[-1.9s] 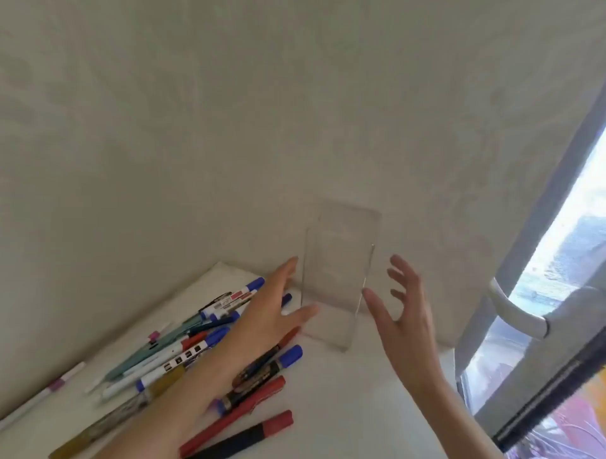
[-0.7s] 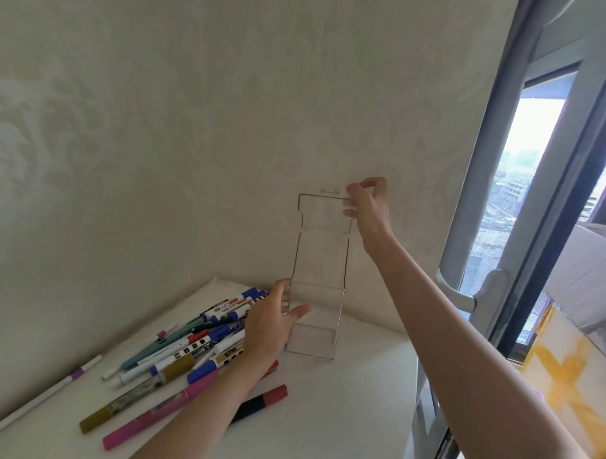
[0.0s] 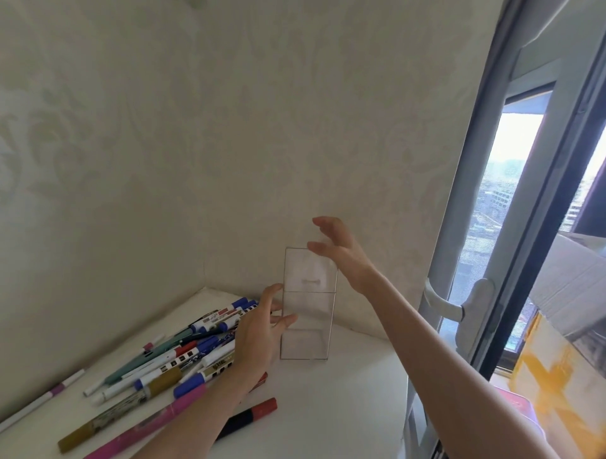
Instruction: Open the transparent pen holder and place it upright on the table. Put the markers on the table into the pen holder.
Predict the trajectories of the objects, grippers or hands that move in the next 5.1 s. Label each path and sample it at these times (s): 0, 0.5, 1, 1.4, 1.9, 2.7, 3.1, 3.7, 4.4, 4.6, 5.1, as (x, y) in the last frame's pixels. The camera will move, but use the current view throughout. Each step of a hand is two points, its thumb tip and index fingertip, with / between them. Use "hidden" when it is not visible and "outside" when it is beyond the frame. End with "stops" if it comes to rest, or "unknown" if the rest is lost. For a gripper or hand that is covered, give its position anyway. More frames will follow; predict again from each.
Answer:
transparent lidded pen holder: (308, 303) (301, 289) (303, 297) (302, 296) (304, 299) (301, 310) stops
red pen: (261, 380) (261, 380) (261, 380) (261, 380) (261, 380) (261, 380) (237, 419) (278, 266) (290, 297) (299, 314) (303, 346)
black marker with red cap: (244, 418) (244, 418) (244, 418) (244, 418) (244, 418) (222, 433) (243, 430) (348, 265) (310, 334) (308, 343) (309, 344)
left hand: (300, 315)/(284, 283) (287, 223)/(289, 219) (293, 267)/(283, 250) (300, 264)/(279, 218) (299, 223)/(291, 181) (217, 402)/(221, 391) (235, 414)/(225, 399) (288, 281)/(290, 282) (295, 306)/(293, 317) (306, 316)/(295, 325) (216, 352)/(219, 337)
right hand: (306, 243)/(311, 222) (334, 214)/(327, 214) (344, 207)/(338, 210) (342, 214)/(325, 226) (347, 222)/(328, 231) (255, 411)/(246, 395) (274, 414)/(266, 409) (366, 259)/(381, 238) (310, 306)/(303, 292) (311, 307)/(298, 298) (265, 320)/(251, 315)

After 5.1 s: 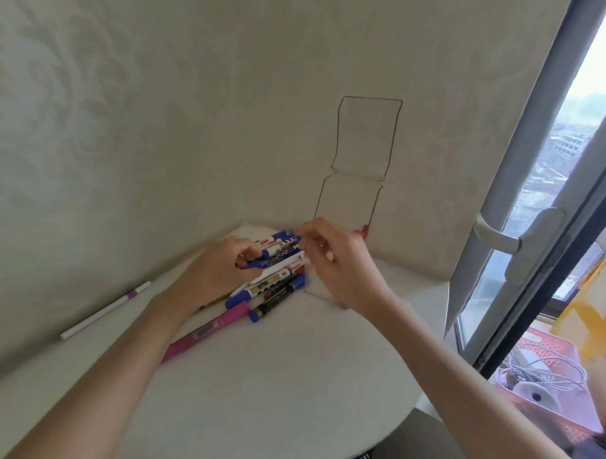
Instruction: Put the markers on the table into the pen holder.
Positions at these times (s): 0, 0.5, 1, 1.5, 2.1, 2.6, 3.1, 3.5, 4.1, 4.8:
pink marker: (205, 331) (206, 321) (206, 285) (303, 176) (339, 248) (324, 243) stops
black marker with blue cap: (276, 298) (264, 308) (291, 261) (399, 212) (389, 199) (333, 262) stops
white marker with blue cap: (259, 288) (259, 288) (259, 288) (259, 288) (259, 288) (259, 288) (259, 288) (249, 290) (235, 225) (321, 246)
black marker with red ends: (282, 284) (282, 284) (282, 284) (282, 284) (282, 284) (282, 284) (282, 284) (277, 312) (314, 301) (349, 229)
left hand: (262, 269)/(264, 257) (224, 314)/(224, 307) (211, 267)/(215, 251) (305, 168)/(300, 157) (347, 229)/(346, 219) (316, 222)/(324, 214) (244, 284)/(238, 281) (234, 289)/(235, 284) (220, 198)/(212, 185) (327, 227)/(323, 222)
right hand: (309, 237)/(296, 233) (271, 306)/(255, 294) (302, 245)/(294, 237) (397, 225)/(405, 211) (394, 184)/(417, 170) (358, 198)/(363, 206) (286, 282)/(276, 278) (281, 317)/(260, 314) (304, 286)/(294, 280) (352, 216)/(354, 189)

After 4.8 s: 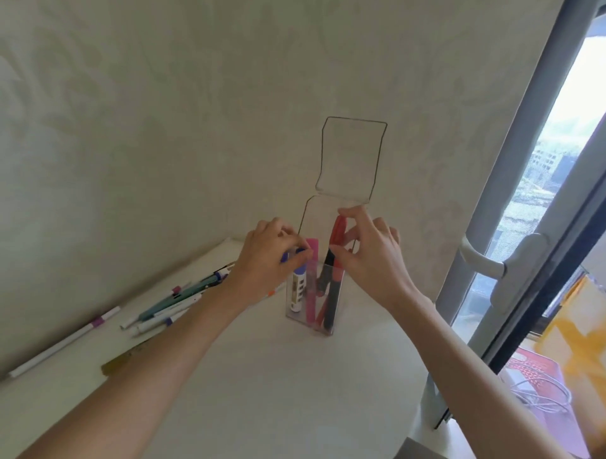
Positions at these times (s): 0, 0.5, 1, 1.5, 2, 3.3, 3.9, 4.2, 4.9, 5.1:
white marker with blue cap: (298, 282) (311, 286) stops
black marker with red ends: (332, 254) (329, 273) (329, 273) hidden hidden hidden hidden hidden hidden hidden
gold marker: (123, 360) (123, 360) (110, 326) (160, 311) (191, 310) (308, 259) stops
white pen with orange band: (229, 318) (229, 318) (256, 298) (257, 309) (257, 319) (362, 210) (305, 217) (299, 204) (293, 284) (292, 281)
thick white marker: (234, 306) (234, 306) (255, 292) (259, 301) (262, 311) (373, 220) (391, 233) (371, 218) (342, 224) (317, 231)
left hand: (310, 251)/(305, 245) (178, 332)/(173, 315) (153, 319)/(153, 317) (187, 305)/(189, 310) (207, 306)/(207, 307) (311, 210)/(309, 199) (293, 179)/(300, 176) (284, 166)/(291, 160) (307, 243)/(303, 239) (295, 258)/(292, 241)
right hand: (335, 241)/(337, 212) (259, 283)/(250, 279) (240, 321)/(236, 298) (259, 318)/(270, 298) (263, 330)/(260, 318) (345, 209)/(350, 210) (369, 206)/(353, 206) (366, 201)/(359, 194) (340, 210)/(357, 195) (300, 207)/(327, 182)

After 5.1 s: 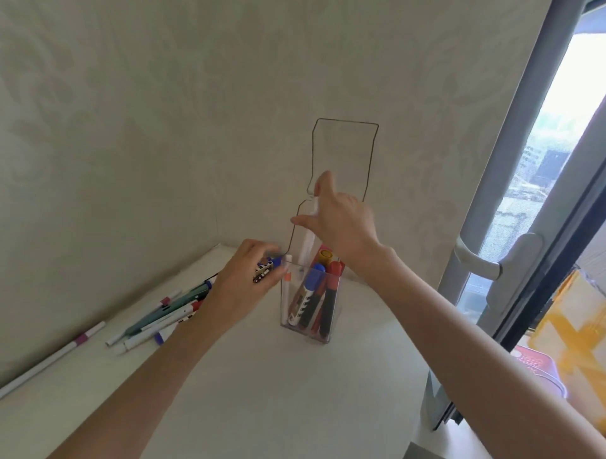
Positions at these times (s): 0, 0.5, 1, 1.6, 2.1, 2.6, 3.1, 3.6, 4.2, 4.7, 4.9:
white marker with blue cap: (205, 310) (205, 310) (202, 312) (185, 327) (183, 305) (196, 299) (215, 258) (264, 215) (263, 214) (255, 217) (263, 202)
white marker with red cap: hidden hidden (193, 307) (167, 330) (173, 331) (180, 332) (190, 333) (241, 290) (243, 282) (237, 287) (251, 266)
dark blue pen: (250, 297) (250, 297) (260, 284) (247, 306) (244, 306) (256, 294) (330, 187) (352, 183) (309, 196) (334, 182) (363, 198)
thin pale pink pen: (222, 319) (222, 319) (222, 319) (229, 361) (272, 369) (292, 317) (320, 243) (351, 245) (381, 247) (353, 254) (347, 233)
patterned pencil: (232, 303) (232, 303) (232, 303) (232, 303) (232, 303) (198, 328) (284, 232) (325, 234) (312, 228) stops
left hand: (287, 266)/(284, 248) (215, 284)/(217, 278) (200, 319)/(193, 304) (177, 346)/(166, 329) (175, 329)/(166, 329) (196, 331)/(184, 334) (239, 289)/(231, 288) (281, 239)/(272, 245) (278, 236)/(269, 242) (269, 237)/(265, 247) (281, 229)/(277, 233)
right hand: (291, 213)/(318, 186) (297, 204)/(300, 192) (234, 311)/(231, 288) (237, 345)/(219, 345) (236, 326)/(251, 314) (248, 327)/(257, 322) (297, 206)/(301, 218) (336, 203)/(340, 210) (328, 217)/(330, 187) (319, 199)/(325, 194) (340, 193)/(331, 202)

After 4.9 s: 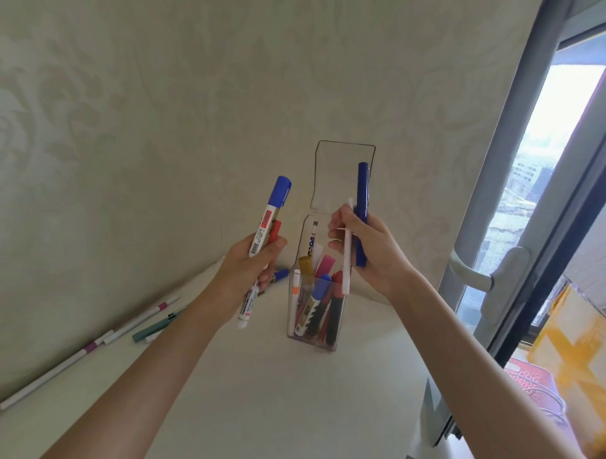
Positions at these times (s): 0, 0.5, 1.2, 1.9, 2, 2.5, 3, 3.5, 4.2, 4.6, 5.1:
white marker with blue cap: (270, 217) (307, 221) (267, 223) (262, 226) (264, 215) (282, 204) (285, 206) (275, 191) (308, 255) (300, 295) (307, 295)
white marker with red cap: (258, 276) (291, 279) (265, 282) (265, 276) (270, 256) (297, 243) (295, 246) (347, 209) (340, 259) (336, 262) (336, 262)
dark blue pen: (362, 214) (355, 222) (360, 196) (351, 181) (348, 198) (349, 232) (326, 265) stops
thin pale pink pen: (347, 246) (325, 256) (342, 236) hidden hidden hidden hidden hidden hidden hidden hidden
left hand: (286, 241)/(283, 245) (330, 260)/(320, 255) (275, 233)/(292, 240) (269, 225)/(292, 237) (273, 210)/(291, 220) (290, 202)/(310, 194) (291, 204)/(312, 200) (288, 191)/(289, 194) (318, 257)/(315, 206) (311, 263)/(308, 251) (162, 322)/(164, 309)
right hand: (341, 209)/(333, 217) (329, 216)/(317, 222) (346, 217)/(352, 197) (350, 188)/(345, 195) (344, 187)/(342, 199) (344, 220)/(354, 190) (324, 217)/(319, 219) (366, 176)/(361, 176) (336, 237)/(336, 230) (337, 248)/(335, 242) (239, 313)/(232, 293)

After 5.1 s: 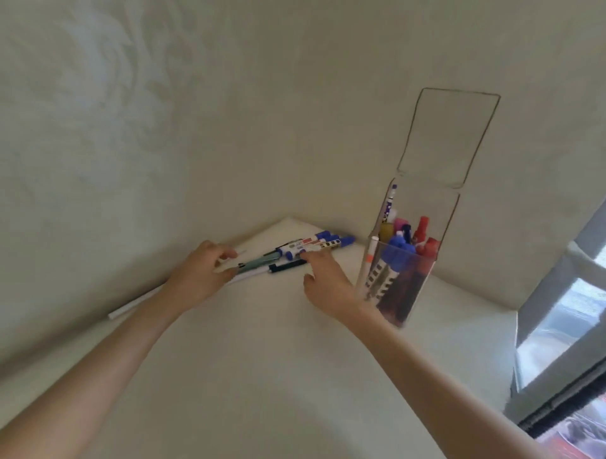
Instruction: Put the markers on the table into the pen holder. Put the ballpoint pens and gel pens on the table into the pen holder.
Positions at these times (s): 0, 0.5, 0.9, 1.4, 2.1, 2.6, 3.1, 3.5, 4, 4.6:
white marker with blue cap: (308, 241) (296, 257) (288, 268) (283, 314) (276, 304) (348, 200) (376, 184) (371, 187) (394, 180) (385, 231)
white marker with blue cap: (311, 248) (304, 262) (299, 272) (297, 312) stops
white marker with blue cap: (330, 244) (331, 245) (314, 265) (311, 305) (308, 293) (431, 180) (420, 204) (386, 237) (387, 247) hidden
dark pen with silver cap: (292, 265) (292, 265) (299, 302) (316, 345) (320, 352) stops
white pen with blue band: (248, 274) (254, 270) (241, 295) (255, 345) (257, 363) stops
teal green pen: (254, 264) (247, 259) (219, 283) (213, 309) (201, 308) stops
clear gel pen with black cap: (276, 250) (276, 250) (256, 273) (245, 293) (214, 297) stops
left hand: (234, 270)/(236, 258) (251, 272)/(251, 260) (231, 299)/(223, 285) (256, 305)/(251, 288) (286, 288)/(273, 298) (353, 200)/(327, 143) (383, 183)/(366, 126) (376, 186)/(355, 134) (398, 183)/(385, 125) (389, 232)/(393, 187)
right hand: (306, 273)/(300, 252) (296, 239)/(300, 226) (281, 274)/(281, 259) (307, 293)/(311, 276) (299, 283)/(305, 295) (419, 190)/(477, 118) (419, 205)/(438, 161) (410, 228)/(378, 207) (461, 225)/(429, 185) (449, 232)/(427, 207)

